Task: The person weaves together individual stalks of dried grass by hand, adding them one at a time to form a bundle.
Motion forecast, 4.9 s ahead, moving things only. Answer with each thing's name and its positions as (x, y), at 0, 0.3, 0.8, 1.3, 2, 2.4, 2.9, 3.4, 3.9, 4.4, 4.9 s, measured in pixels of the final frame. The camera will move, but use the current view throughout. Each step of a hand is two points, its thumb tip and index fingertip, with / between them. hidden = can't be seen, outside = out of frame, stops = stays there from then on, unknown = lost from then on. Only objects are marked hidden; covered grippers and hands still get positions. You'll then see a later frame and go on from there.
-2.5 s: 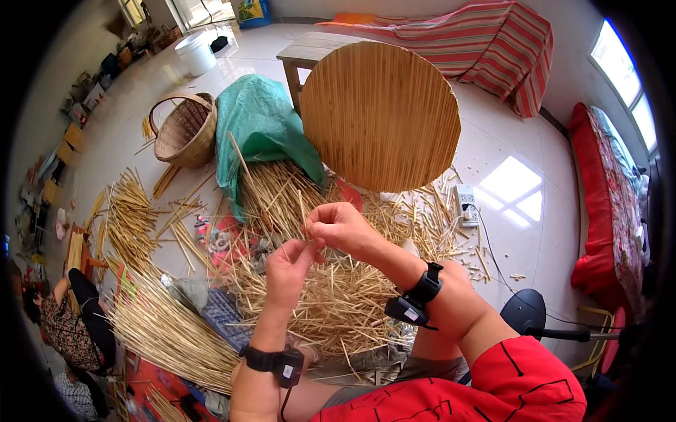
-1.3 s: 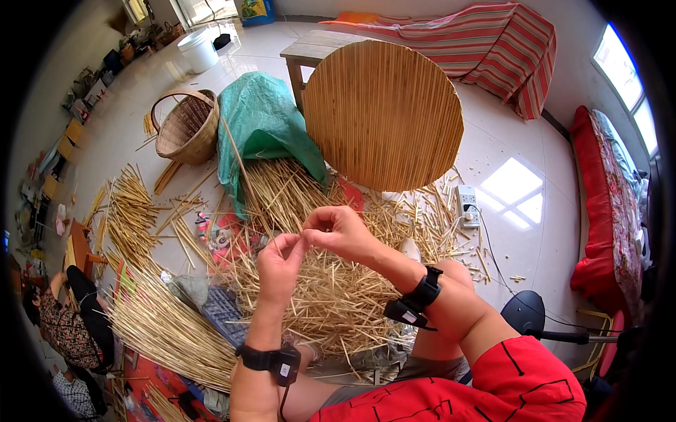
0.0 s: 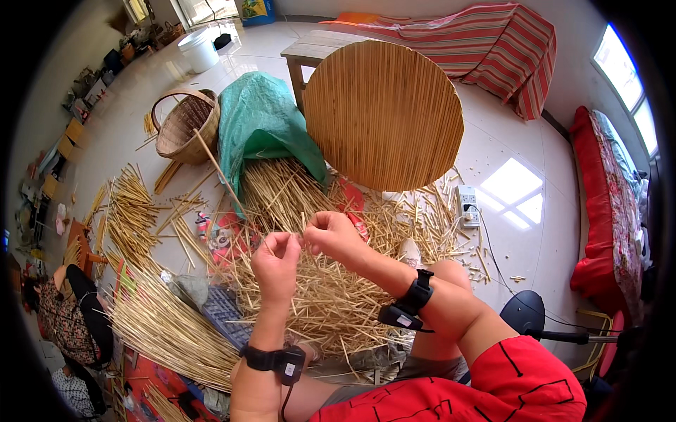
pale dried grass stalks: (235, 195) (227, 202) (212, 218) (192, 233) (240, 222) (205, 261) (222, 236) (202, 260) (201, 248) (83, 306) (160, 358)
left hand: (294, 236)/(294, 238) (291, 236)/(291, 238) (251, 232)/(255, 233) (206, 232)/(212, 229) (260, 225)/(278, 218) (176, 235)/(188, 228) (230, 225)/(245, 221) (179, 241)/(189, 234) (208, 234)/(221, 226) (123, 308)/(129, 302) (214, 373)/(220, 371)
right hand: (305, 234)/(307, 239) (306, 233)/(306, 240) (309, 246)/(309, 256) (310, 276)/(310, 287) (294, 266)/(296, 279) (298, 297)/(299, 301) (286, 275)/(292, 293) (317, 222)/(304, 244) (308, 221)/(285, 241) (319, 204)/(301, 224) (316, 214)/(305, 238)

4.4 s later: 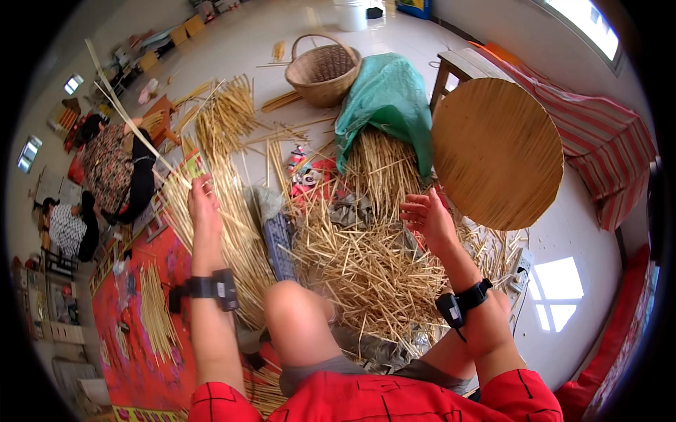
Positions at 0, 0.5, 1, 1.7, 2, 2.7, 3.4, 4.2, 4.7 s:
pale dried grass stalks: (158, 155) (189, 243) hidden hidden hidden hidden hidden hidden hidden
small bunch of dried grass stalks: hidden hidden hidden hidden hidden hidden (386, 192) (393, 247) (419, 188)
left hand: (200, 178)/(209, 177) (229, 283)/(235, 285) (227, 242)/(229, 244) (387, 187)/(387, 191) (380, 221)/(378, 224) (395, 220)/(392, 223) (383, 200)/(381, 206) (383, 277)/(385, 291) (384, 256)/(383, 250)
right hand: (433, 189)/(408, 197) (426, 195)/(404, 210) (441, 186)/(418, 199) (475, 179)/(454, 186) (481, 186)/(459, 193) (477, 188)/(455, 196) (469, 181)/(449, 192) (385, 241)/(394, 263) (406, 202)/(401, 209)

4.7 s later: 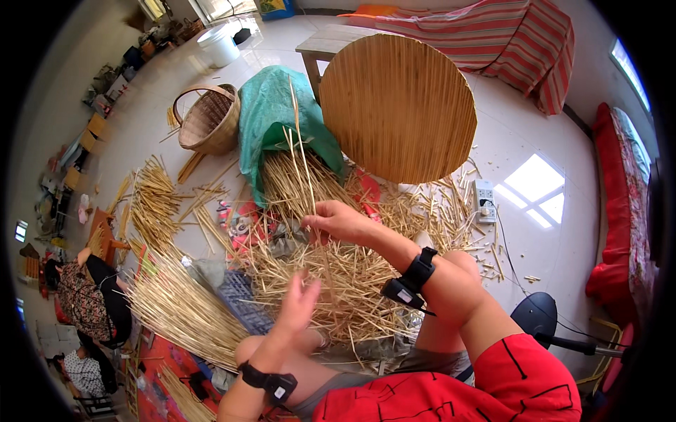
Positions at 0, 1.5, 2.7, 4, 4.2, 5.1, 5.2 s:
small bunch of dried grass stalks: (312, 200) (270, 215) (290, 199) (281, 197) (282, 188) (260, 211) (262, 214)
left hand: (314, 280)/(314, 272) (276, 218)/(275, 223) (291, 225)/(289, 224) (282, 222)/(287, 219) (276, 221)/(281, 215) (219, 219)/(222, 214) (221, 217)/(225, 212)
right hand: (304, 222)/(306, 230) (298, 264)/(299, 267) (303, 243)/(306, 247) (300, 253)/(301, 255) (300, 251)/(300, 255) (306, 261)/(313, 267) (299, 265)/(306, 275)

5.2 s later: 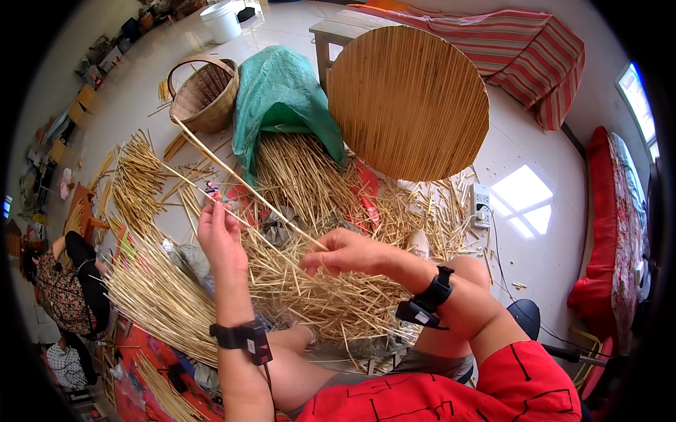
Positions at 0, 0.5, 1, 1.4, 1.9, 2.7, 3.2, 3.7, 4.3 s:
small bunch of dried grass stalks: (264, 202) (275, 171) (274, 169) (327, 160) (317, 143) (344, 130) (328, 137) (319, 136) (342, 133)
left hand: (215, 203)/(219, 197) (269, 204)/(272, 204) (278, 207)/(281, 204) (234, 200)/(239, 190) (291, 215)/(298, 213) (330, 277)/(321, 241) (318, 226)/(318, 229) (321, 228)/(317, 234) (331, 233)/(329, 237)
right hand: (306, 263)/(312, 274) (303, 254)/(304, 256) (304, 241)/(304, 250) (317, 227)/(317, 232) (322, 213)/(322, 210) (336, 190)/(336, 195) (323, 209)/(321, 211) (326, 213)/(325, 214) (332, 198)/(333, 202)

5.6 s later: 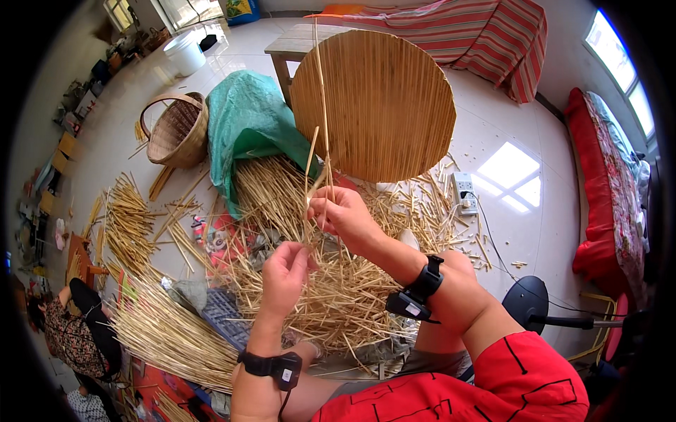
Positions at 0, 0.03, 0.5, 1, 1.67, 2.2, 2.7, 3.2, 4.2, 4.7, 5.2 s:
small bunch of dried grass stalks: (325, 148) (324, 148) (295, 152) (300, 149) (311, 146) (256, 185) (333, 123) (299, 156) (296, 131) (305, 125) (295, 128)
left hand: (307, 251)/(309, 252) (306, 250)/(308, 252) (303, 248)/(303, 252) (297, 246)/(303, 248) (291, 240)/(298, 243) (261, 237)/(268, 239) (302, 252)/(304, 253) (296, 245)/(301, 244) (301, 243)/(300, 247) stops
right hand: (311, 202)/(309, 204) (309, 205)/(308, 207) (301, 222)/(302, 225) (300, 233)/(300, 230) (298, 233)/(302, 229) (295, 266)/(299, 265) (312, 185)/(311, 190) (294, 224)/(293, 228) (302, 221)/(302, 219) (304, 216)/(305, 213) (309, 215)/(310, 214)

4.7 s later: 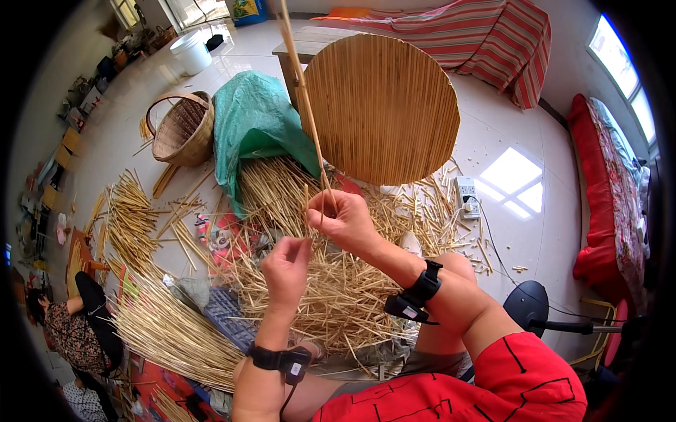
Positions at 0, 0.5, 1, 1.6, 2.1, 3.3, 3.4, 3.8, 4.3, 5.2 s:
small bunch of dried grass stalks: (313, 127) (302, 129) (320, 131) (318, 135) (303, 135) (312, 137) (312, 137) (304, 143) (229, 225) (239, 209)
left hand: (308, 242)/(305, 245) (310, 243)/(306, 245) (309, 241)/(308, 243) (308, 241)/(309, 242) (306, 237)/(305, 244) (306, 240)/(312, 242) (305, 240)/(313, 243) (301, 240)/(313, 245) (247, 235)/(249, 220) (271, 232)/(272, 237)
right hand: (309, 216)/(311, 212) (315, 215)/(315, 213) (312, 216)/(311, 218) (308, 218)/(309, 221) (305, 225)/(306, 226) (304, 224)/(309, 226) (304, 224)/(309, 226) (306, 225)/(311, 229) (313, 263)/(328, 280) (299, 255)/(300, 255)

